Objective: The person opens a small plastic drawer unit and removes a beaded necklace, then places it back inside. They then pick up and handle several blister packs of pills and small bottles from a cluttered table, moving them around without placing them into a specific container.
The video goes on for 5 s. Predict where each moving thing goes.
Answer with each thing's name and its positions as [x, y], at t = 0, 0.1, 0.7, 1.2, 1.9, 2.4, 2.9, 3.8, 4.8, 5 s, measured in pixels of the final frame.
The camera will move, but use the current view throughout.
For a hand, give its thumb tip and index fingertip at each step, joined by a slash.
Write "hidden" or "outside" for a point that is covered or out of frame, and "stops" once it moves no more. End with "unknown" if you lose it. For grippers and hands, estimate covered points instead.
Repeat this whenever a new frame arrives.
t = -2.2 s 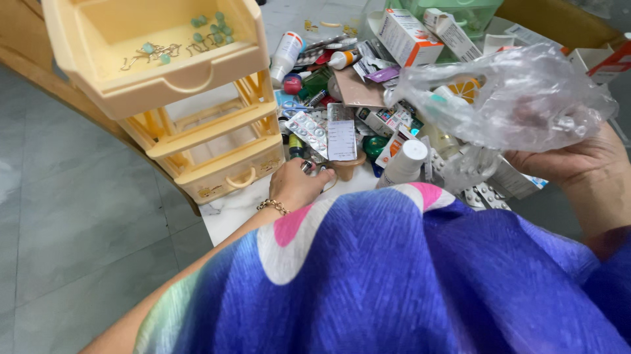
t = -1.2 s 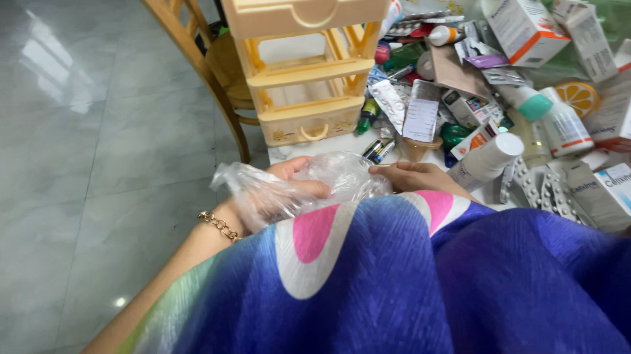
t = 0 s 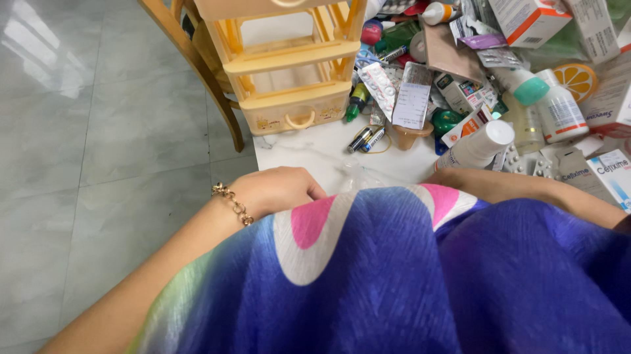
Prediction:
blister pack with white paper label: [412, 96] [412, 96] [412, 96] [417, 76] [345, 141] [350, 152] [373, 139] [399, 102] [431, 123] [433, 115]
wide silver blister pack: [379, 88] [379, 88] [386, 60] [390, 52] [355, 94] [333, 122] [340, 90] [342, 91] [371, 80] [394, 73]
long narrow blister strip: hidden hidden hidden hidden [406, 89] [413, 76] [414, 88] hidden hidden hidden
left hand: [322, 216]/[319, 213] [339, 185]/[334, 180] [400, 108]/[382, 59] [395, 100]/[369, 57] [358, 149]/[334, 145] [345, 136]/[347, 139] [361, 122]/[367, 116] [339, 90]/[350, 90] [352, 118]/[336, 96] [374, 118]/[352, 83]
right hand: [423, 215]/[405, 209] [424, 206]/[408, 202] [420, 188]/[403, 167] [418, 108]/[437, 106] [383, 164]/[380, 155] [418, 111]/[419, 118] [448, 128]/[441, 99] [439, 112]/[428, 124] [456, 96]/[432, 94] [462, 82]/[443, 83]

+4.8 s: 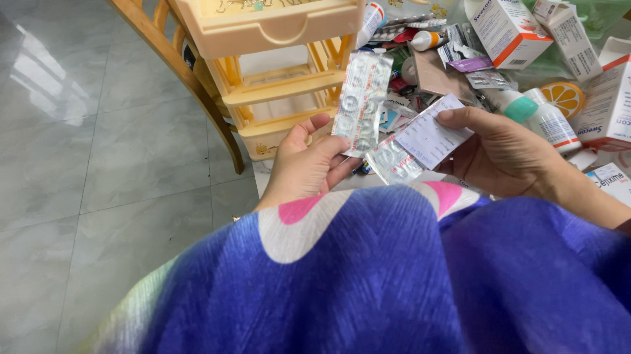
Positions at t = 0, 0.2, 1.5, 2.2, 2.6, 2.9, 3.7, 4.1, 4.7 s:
blister pack with white paper label: [421, 141] [423, 134] [350, 132] [287, 162] [291, 161] [307, 155] [322, 149] [315, 155] [314, 152]
wide silver blister pack: [362, 102] [383, 96] [317, 115] hidden hidden hidden hidden hidden hidden
long narrow blister strip: hidden hidden [417, 78] [307, 161] [306, 161] [324, 156] hidden hidden hidden
short blister strip: [373, 125] [373, 125] [373, 125] [373, 125] [372, 134] [391, 110] hidden hidden hidden
left hand: [345, 138]/[329, 118] [366, 138]/[344, 105] [355, 127]/[365, 122] [312, 141]/[316, 149] [311, 136]/[321, 145] [318, 131]/[344, 137] [350, 145]/[359, 149] [340, 149]/[347, 150] [340, 150]/[334, 148]
right hand: [443, 115]/[420, 113] [448, 101]/[430, 103] [440, 115]/[430, 80] [390, 130]/[389, 126] [377, 135]/[380, 117] [411, 94]/[411, 97] [332, 191]/[306, 97] [357, 152]/[356, 99] [373, 121]/[378, 113]

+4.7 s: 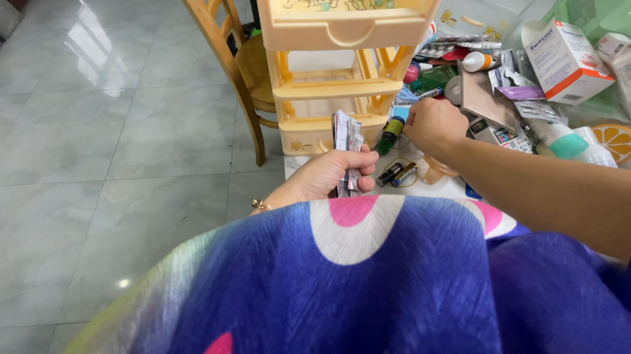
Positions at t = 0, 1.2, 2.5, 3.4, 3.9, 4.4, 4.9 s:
blister pack with white paper label: [346, 152] [388, 140] [400, 158] [408, 136] [379, 140] [376, 131] [422, 180]
yellow rubber band: hidden hidden hidden [413, 133] [518, 155] [379, 111] [410, 149]
left hand: [373, 155]/[367, 152] [408, 175]/[405, 161] [403, 163]/[407, 171] [408, 137]/[421, 148] [384, 135]/[397, 148] [380, 120]/[398, 141] [427, 175]/[423, 184]
right hand: [406, 132]/[412, 125] [407, 139]/[404, 149] [437, 128]/[405, 124] [431, 125]/[422, 128] [515, 142]/[503, 147] [484, 94]/[455, 117] [405, 146]/[392, 152]

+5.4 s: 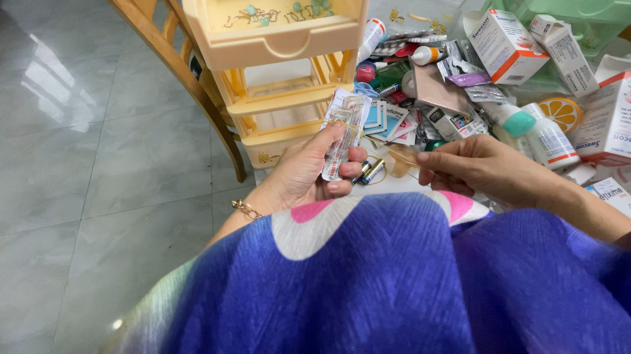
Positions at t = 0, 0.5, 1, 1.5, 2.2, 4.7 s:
blister pack with white paper label: [344, 133] [366, 152] [377, 144] [380, 168] [357, 104] hidden
yellow rubber band: [343, 120] [394, 80] [378, 141] [393, 157] [363, 104] [401, 212]
left hand: [339, 129]/[350, 135] [368, 137]/[380, 155] [366, 122]/[396, 143] [388, 140]/[386, 171] [347, 94]/[369, 114] [415, 137]/[412, 126]
right hand: [420, 158]/[427, 189] [386, 96]/[364, 58] [417, 103]/[393, 128] [396, 134]/[371, 136] [414, 158]/[415, 174] outside

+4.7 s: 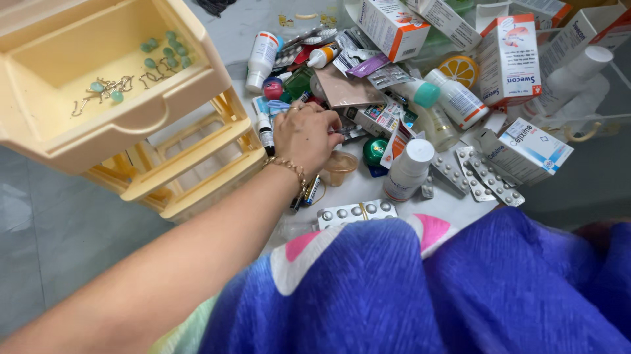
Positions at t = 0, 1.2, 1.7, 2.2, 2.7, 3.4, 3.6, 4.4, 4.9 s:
flat beige packet: [347, 86] [347, 86] [337, 82] [350, 66] [366, 59] [358, 53] [338, 61] [329, 139] [327, 139]
purple sachet: [369, 66] [369, 66] hidden hidden hidden hidden hidden [373, 68] [390, 44]
left hand: [341, 140]/[335, 131] [155, 42]/[144, 40] [317, 173]/[321, 164] [323, 162]/[326, 158] [329, 99]/[339, 93] [329, 43]/[325, 60] [342, 48]/[340, 75] [309, 89]/[293, 77] [355, 85]/[340, 90]
right hand: [544, 6]/outside [326, 147]/[326, 141] [336, 112]/[347, 76] [375, 78]/[381, 67] [382, 65]/[390, 57] [378, 61]/[377, 49] [363, 74]/[354, 61] [365, 88]/[381, 58] [386, 54]/[386, 38]

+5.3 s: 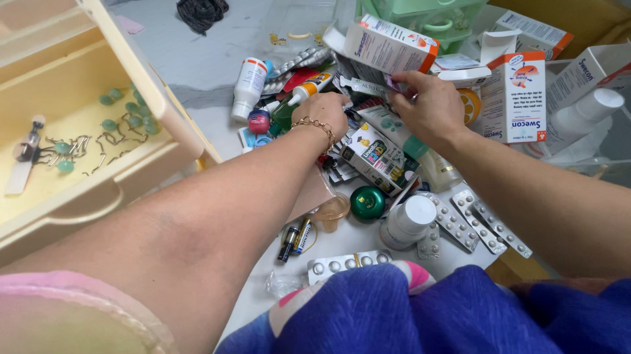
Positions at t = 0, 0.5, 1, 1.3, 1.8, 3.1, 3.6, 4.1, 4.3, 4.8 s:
purple sachet: [396, 85] [388, 86] [342, 140] [315, 172] [302, 179] [302, 179] [302, 179] hidden hidden hidden
white and orange medicine box: [390, 47] [390, 47] [390, 47] [390, 47] [397, 77] hidden [313, 175] stops
clear plastic ampoules with blue label: [338, 121] [348, 111] [297, 128] [120, 127] hidden [95, 156] stops
orange tube with white cap: [311, 88] [311, 88] [311, 88] [311, 88] [311, 88] [311, 88] [316, 78] [311, 74] stops
left hand: [336, 116]/[347, 102] [350, 117]/[348, 109] [325, 125]/[313, 143] [140, 157]/[120, 151] [202, 114]/[198, 101] [310, 131]/[289, 83] [325, 107]/[329, 99] [311, 113]/[307, 92] [312, 114]/[309, 93] [311, 111]/[314, 102]
right hand: [392, 97]/[395, 79] [385, 91]/[383, 78] [345, 142]/[335, 128] [333, 188]/[313, 169] [403, 112]/[419, 67] [362, 119]/[368, 86] [375, 76]/[377, 69] [362, 87]/[354, 78] [353, 106]/[355, 79] [358, 108]/[359, 90]

